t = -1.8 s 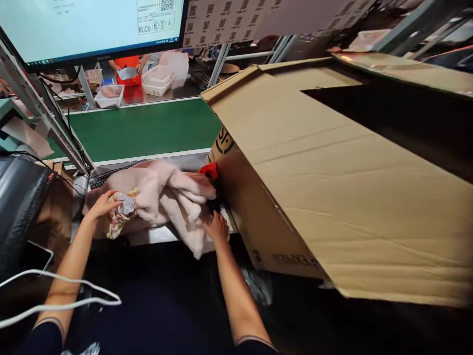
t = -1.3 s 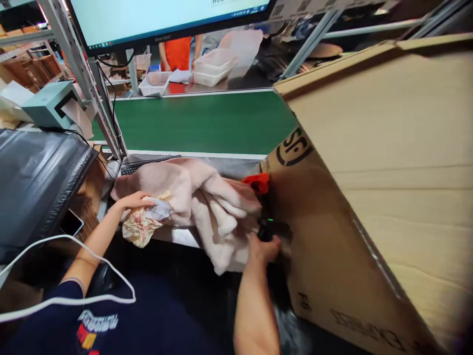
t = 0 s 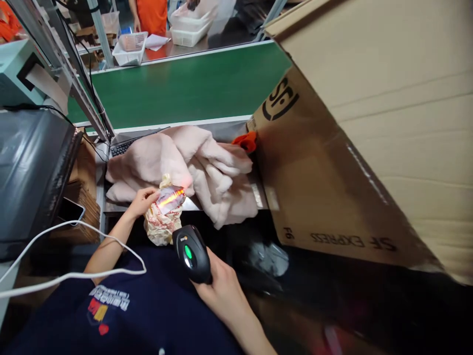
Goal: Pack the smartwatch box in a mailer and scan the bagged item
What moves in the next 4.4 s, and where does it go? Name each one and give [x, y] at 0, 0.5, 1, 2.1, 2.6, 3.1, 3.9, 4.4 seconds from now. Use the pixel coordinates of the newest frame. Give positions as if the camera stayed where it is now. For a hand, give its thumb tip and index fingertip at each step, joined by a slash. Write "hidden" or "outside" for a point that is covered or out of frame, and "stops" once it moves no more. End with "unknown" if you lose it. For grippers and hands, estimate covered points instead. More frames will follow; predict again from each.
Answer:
cream plastic bag with red print and barcode label: [164, 213] [162, 215] [159, 216] [141, 228] [138, 226] [134, 224] [139, 224] [142, 222]
black handheld barcode scanner: [191, 254] [194, 259] [194, 258] [171, 182] [162, 182] [154, 182] [167, 172] [245, 175]
left hand: [162, 193]/[159, 199] [160, 193]/[157, 199] [153, 189]/[148, 199] [133, 193]/[132, 204] unknown
right hand: [196, 271]/[193, 267] [197, 274]/[194, 272] [195, 273]/[198, 270] [151, 196]/[161, 190] unknown

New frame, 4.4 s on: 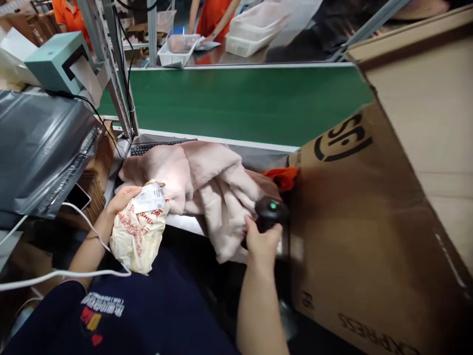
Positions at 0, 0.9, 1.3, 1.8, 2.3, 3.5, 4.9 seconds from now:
cream plastic bag with red print and barcode label: [140, 227] [153, 229] [153, 227] [155, 225] [155, 225] [152, 226] [171, 220]
black handheld barcode scanner: [271, 213] [278, 222] [278, 222] [278, 222] [278, 222] [278, 222] hidden
left hand: [146, 188]/[146, 196] [163, 189]/[151, 200] [162, 187]/[148, 199] [167, 190]/[150, 200] [166, 189]/[151, 200] [163, 188]/[149, 197] [164, 186]/[162, 178]
right hand: [241, 213]/[255, 215] [191, 208]/[187, 209] [188, 204]/[186, 207] [189, 205]/[188, 211] [188, 206]/[189, 212] unknown

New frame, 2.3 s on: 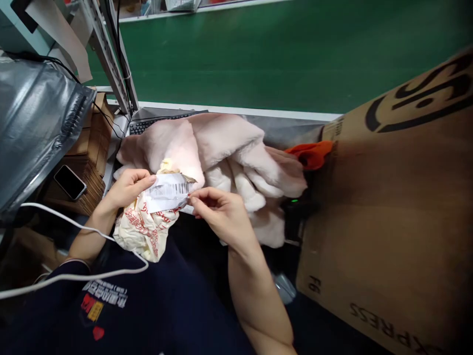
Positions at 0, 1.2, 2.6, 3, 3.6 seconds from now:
cream plastic bag with red print and barcode label: [152, 214] [149, 215] [173, 204] stops
pale pink fleece garment: [218, 161] [218, 161] hidden hidden [191, 174]
left hand: [160, 178]/[144, 190] [157, 176]/[143, 186] [164, 169]/[162, 160] [138, 150]/[136, 144] [138, 149]/[137, 143]

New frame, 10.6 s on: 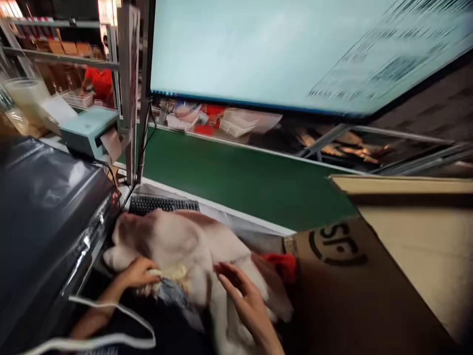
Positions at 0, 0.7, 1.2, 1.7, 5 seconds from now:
cream plastic bag with red print and barcode label: [164, 286] [144, 253] [153, 253] [164, 253] [177, 237]
pale pink fleece garment: [203, 258] [203, 258] [203, 258] [222, 255] [225, 259]
left hand: [161, 277]/[157, 274] [153, 240]/[151, 226] unknown
right hand: [218, 268]/[215, 257] [167, 244]/[171, 248] [212, 211]/[211, 205] [199, 224]/[196, 223] unknown

